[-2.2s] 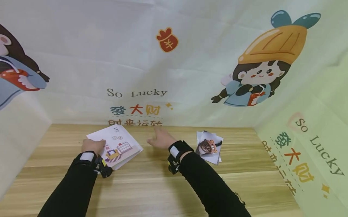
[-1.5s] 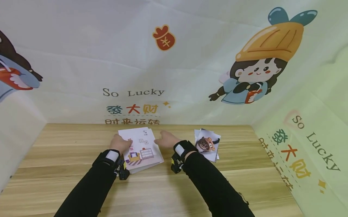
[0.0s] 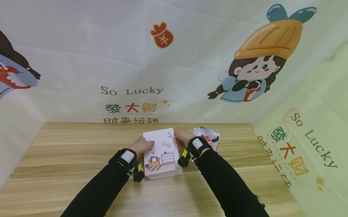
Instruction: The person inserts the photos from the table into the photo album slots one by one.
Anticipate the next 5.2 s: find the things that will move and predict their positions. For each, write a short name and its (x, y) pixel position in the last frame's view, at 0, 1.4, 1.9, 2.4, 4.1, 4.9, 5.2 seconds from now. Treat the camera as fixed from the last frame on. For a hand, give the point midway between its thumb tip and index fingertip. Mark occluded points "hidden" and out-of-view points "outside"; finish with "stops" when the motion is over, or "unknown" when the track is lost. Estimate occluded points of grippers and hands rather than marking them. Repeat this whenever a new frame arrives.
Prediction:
white photo album: (162, 153) (148, 154) hidden hidden (141, 160) (150, 169) (150, 169)
photo of dark cat with orange hat: (209, 139) (209, 139) (209, 139) (205, 143) hidden (173, 121) (169, 123)
left hand: (148, 141) (122, 128) unknown
right hand: (171, 135) (159, 124) (198, 131) (206, 141) unknown

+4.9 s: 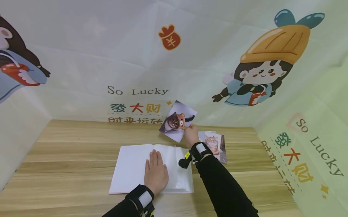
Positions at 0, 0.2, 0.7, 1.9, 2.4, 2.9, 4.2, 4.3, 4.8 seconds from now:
photo of dark cat with orange hat: (178, 122) (173, 124) (169, 127) (169, 131) (166, 135) (168, 142) (168, 145) (168, 146) (167, 153)
right hand: (180, 126) (174, 126) (170, 128) (175, 129) stops

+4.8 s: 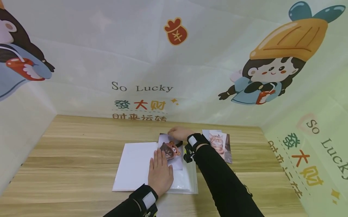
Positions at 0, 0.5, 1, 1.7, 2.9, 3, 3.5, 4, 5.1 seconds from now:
photo of dark cat with orange hat: (171, 151) (171, 158) (171, 163) (171, 163) (165, 149) (162, 147) hidden hidden hidden
left hand: (164, 155) (164, 155) (164, 155) (163, 155) (164, 147) (161, 143) (141, 144) (128, 151) (137, 154)
right hand: (165, 131) (165, 138) (164, 143) (180, 142) (167, 151) (163, 150) (142, 165) (136, 179) (216, 129)

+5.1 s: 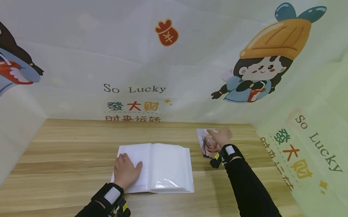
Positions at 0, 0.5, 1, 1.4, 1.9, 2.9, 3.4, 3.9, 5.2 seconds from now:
photo of ginger cat: (213, 145) (213, 145) (214, 145) (215, 147) (214, 123) (145, 120) (147, 122) (148, 123) (145, 125)
right hand: (210, 128) (211, 139) (210, 141) (213, 143) (211, 118) (152, 115) unknown

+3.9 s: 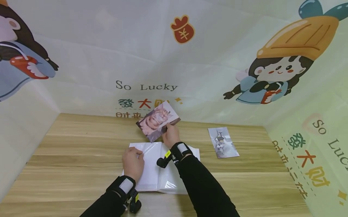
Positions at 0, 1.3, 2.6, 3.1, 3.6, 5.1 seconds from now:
photo of ginger cat: (158, 121) (155, 123) (151, 129) (148, 135) (148, 140) (146, 156)
left hand: (141, 151) (140, 150) (138, 148) stops
right hand: (163, 121) (160, 120) (157, 125) (154, 131) (155, 130) (145, 134)

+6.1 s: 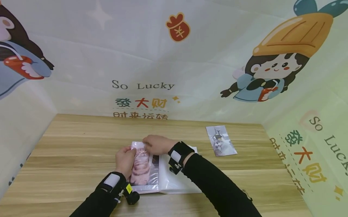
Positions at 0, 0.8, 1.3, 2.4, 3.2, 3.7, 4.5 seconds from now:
pale photo of gray and white cat: (221, 140) (221, 140) (220, 140) hidden (175, 117) (170, 120) (171, 128)
left hand: (134, 145) (133, 146) (132, 146) (162, 153) stops
right hand: (143, 140) (210, 130) (215, 138) unknown

